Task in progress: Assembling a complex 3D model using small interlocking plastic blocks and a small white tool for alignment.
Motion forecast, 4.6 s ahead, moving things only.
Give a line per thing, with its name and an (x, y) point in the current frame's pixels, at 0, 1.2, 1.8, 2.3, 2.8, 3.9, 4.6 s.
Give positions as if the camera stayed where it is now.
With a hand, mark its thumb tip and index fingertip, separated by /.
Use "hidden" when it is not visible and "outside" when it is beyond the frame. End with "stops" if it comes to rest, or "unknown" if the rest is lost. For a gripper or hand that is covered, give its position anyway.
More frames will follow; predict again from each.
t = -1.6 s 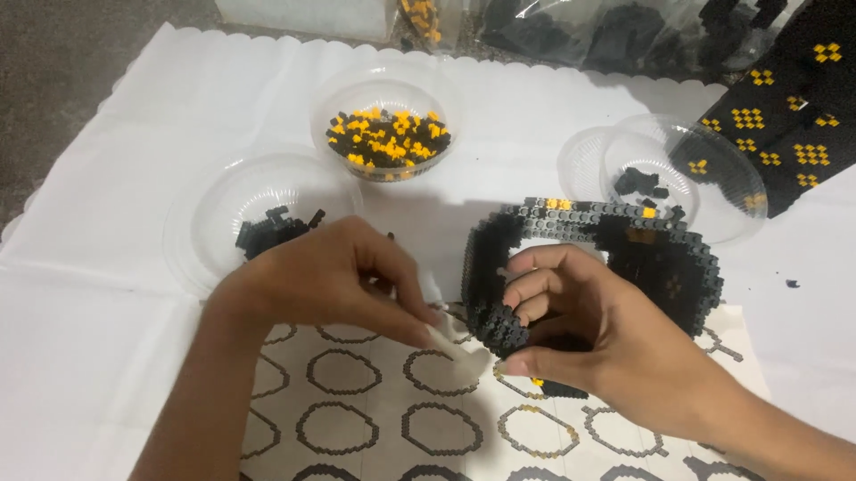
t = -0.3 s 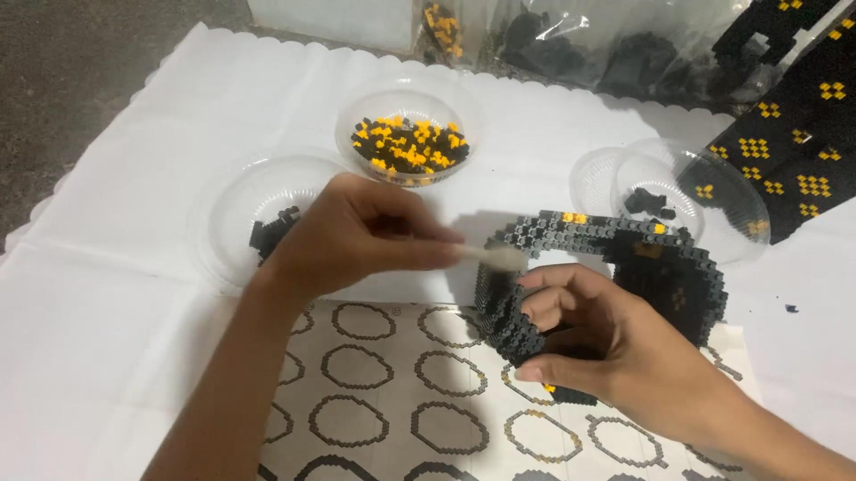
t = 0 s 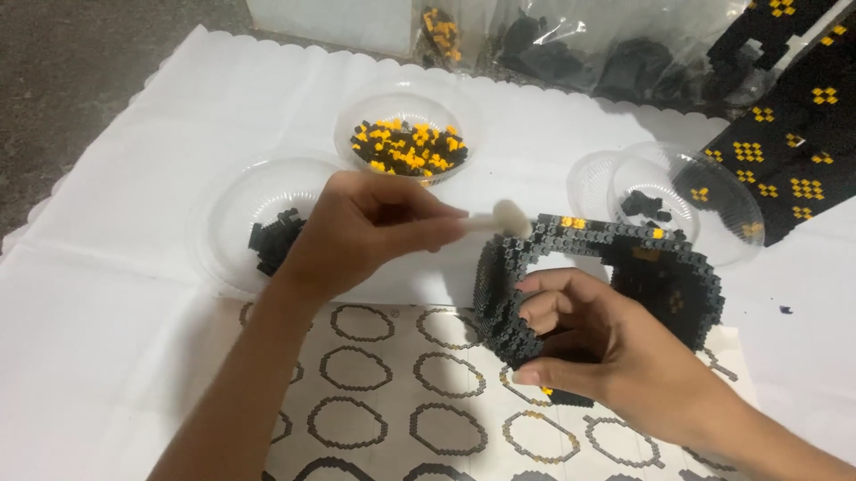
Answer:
small white plastic mallet: (479, 222) (486, 232) (508, 217) stops
left hand: (458, 234)/(457, 225) (489, 243)/(500, 232) (491, 226)/(513, 216) (508, 242)/(529, 260) (508, 250)/(529, 243) stops
right hand: (523, 374)/(515, 298) (517, 371)/(519, 286) (518, 369)/(520, 286) (520, 367)/(521, 282) (767, 291)/(795, 257) (747, 295)/(621, 252) (743, 293)/(631, 250)

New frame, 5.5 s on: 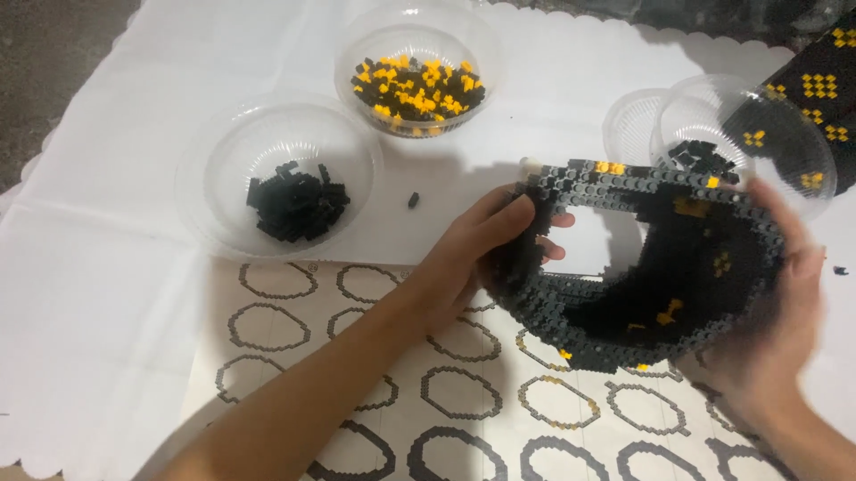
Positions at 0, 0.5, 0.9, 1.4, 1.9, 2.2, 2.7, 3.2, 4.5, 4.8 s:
black and yellow ring-shaped block model: (630, 263) (635, 265) (640, 266) (636, 265) (629, 262) (617, 247) (598, 226) stops
small white plastic mallet: (528, 168) (528, 168) (528, 168) (528, 168) (528, 168) hidden hidden hidden (662, 191) (666, 196)
small black block: hidden hidden hidden hidden (782, 135) (806, 173) (743, 202) (702, 217) hidden hidden
left hand: (526, 204)/(552, 201) (530, 200)/(557, 194) (530, 200)/(559, 194) (532, 202)/(560, 192) (529, 194)/(556, 200) (520, 177)/(545, 194) (501, 160)/(493, 221) (450, 214)/(470, 176) (576, 253)/(602, 213) (572, 250)/(600, 219)
right hand: (816, 257)/(740, 187) (828, 173)/(822, 153) (763, 169)/(740, 141) (738, 165)/(719, 147) (800, 136)/(816, 89) (830, 176)/(842, 119) (765, 215)/(792, 159) (726, 233)/(711, 184) (733, 191)/(743, 164) (746, 181)/(760, 164)

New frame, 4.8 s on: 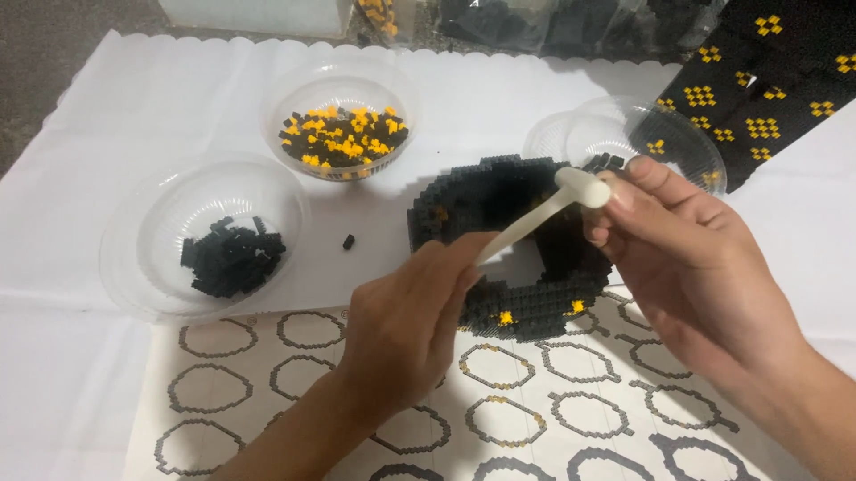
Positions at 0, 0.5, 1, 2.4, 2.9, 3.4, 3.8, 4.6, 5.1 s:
black and yellow ring-shaped block model: (511, 247) (511, 247) (511, 247) (511, 247) (511, 247) (515, 252) (540, 274) stops
small white plastic mallet: (532, 219) (389, 151) (399, 192) stops
small black block: hidden (589, 201) (553, 248) (527, 284) (549, 255) (508, 264) (513, 314) (510, 327) (499, 330)
left hand: (467, 276)/(488, 244) (373, 209)/(375, 164) (441, 228)/(444, 208) (493, 293)/(479, 259) (444, 249)/(423, 216) (444, 225)/(453, 206) (470, 267)/(457, 201) stops
right hand: (611, 195)/(621, 179) (609, 206)/(621, 189) (574, 254)/(589, 237) (542, 282)/(555, 254) (568, 259)/(570, 241) (527, 270)/(508, 261) (526, 319)/(523, 321) (521, 334)/(519, 302) (513, 332)/(514, 297)

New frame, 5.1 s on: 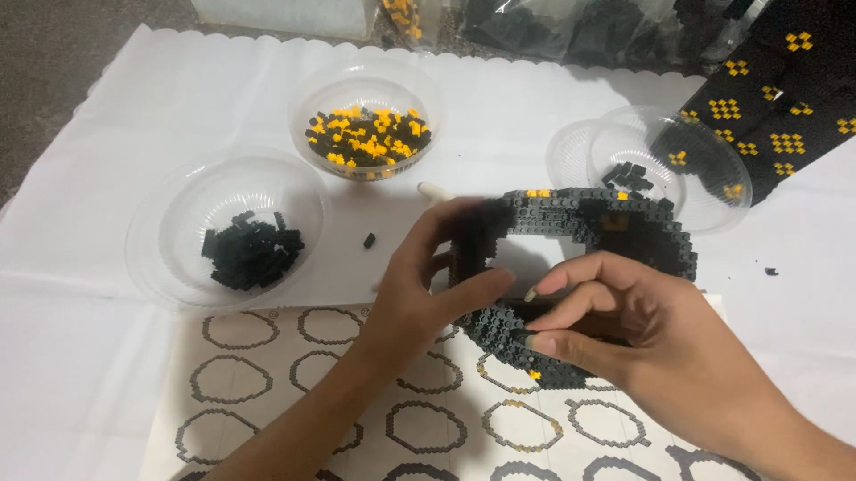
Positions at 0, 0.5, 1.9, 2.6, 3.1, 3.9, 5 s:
right hand: (538, 338)/(538, 303) (533, 338)/(528, 300) (530, 341)/(520, 298) (531, 337)/(509, 301) (539, 347)/(509, 301) (523, 344)/(511, 297) (511, 350)/(509, 309)

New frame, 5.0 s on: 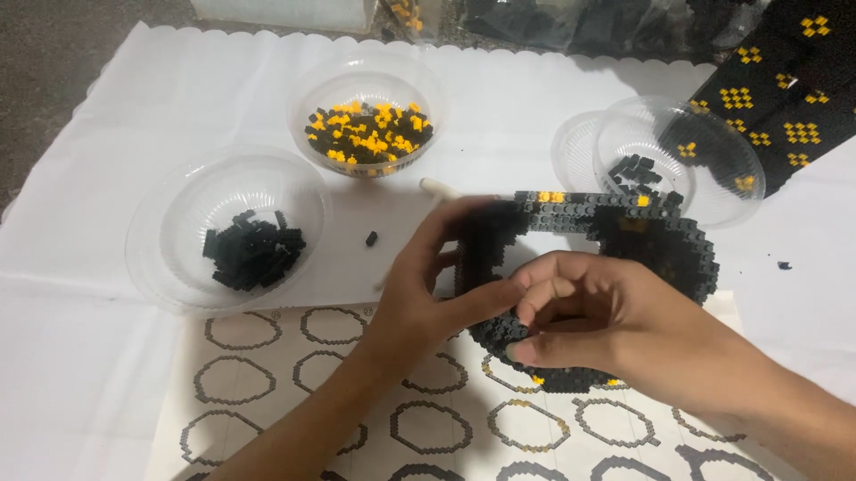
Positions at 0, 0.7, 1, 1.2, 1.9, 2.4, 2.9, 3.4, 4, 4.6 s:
black and yellow ring-shaped block model: (586, 289) (574, 288) (587, 291) (586, 289) (567, 259) (559, 256) (557, 257) (553, 258) stops
small white plastic mallet: (432, 191) (432, 191) (432, 191) (432, 191) (423, 217) (418, 230) (357, 268) (433, 377) (430, 352) (401, 339)
left hand: (520, 284)/(503, 210) (504, 282)/(493, 207) (509, 287)/(499, 209) (485, 260)/(498, 196) (447, 235)/(469, 161) (419, 298)/(413, 258) (280, 361)/(326, 312) (403, 431)/(385, 423) (390, 410)/(355, 431) (344, 386)/(343, 358)
right hand: (517, 349)/(515, 308) (697, 280)/(669, 262) (818, 244)/(727, 204) (771, 264)/(673, 198) (675, 240)/(645, 177) (655, 235)/(636, 193) (652, 245)/(638, 191) (648, 250)/(634, 189) (644, 240)/(626, 186) (648, 243)/(629, 184)

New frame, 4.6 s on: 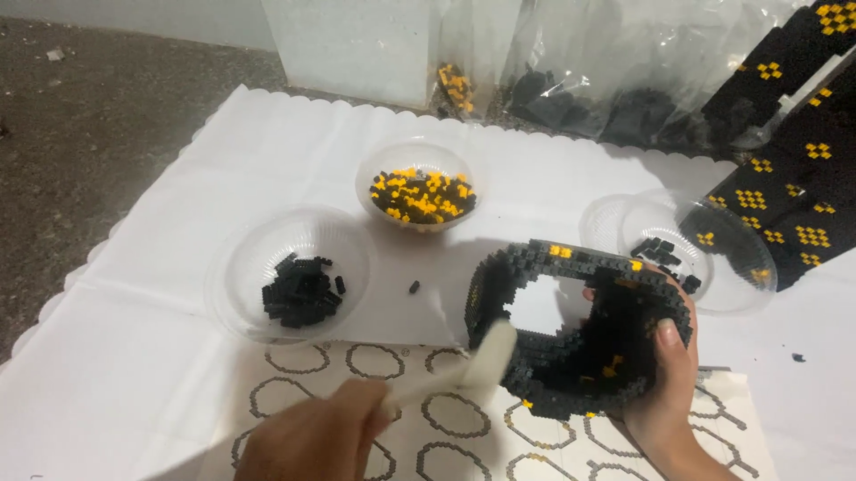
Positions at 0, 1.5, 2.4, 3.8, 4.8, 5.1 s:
black and yellow ring-shaped block model: (575, 329) (571, 340) (565, 344) (557, 338) (564, 337) (563, 334)
small white plastic mallet: (435, 382) (512, 359) (551, 339) (614, 370) (614, 397) (618, 395)
left hand: (382, 419)/(382, 393) (422, 379)/(433, 377) (484, 362)/(484, 355) (524, 380)/(536, 386) (533, 400)/(538, 393) (564, 424)/(538, 406)
right hand: (662, 324)/(647, 269) (670, 371)/(651, 280) (660, 401)/(664, 280) (642, 405)/(676, 286) (635, 395)/(664, 290) (627, 386)/(681, 275)

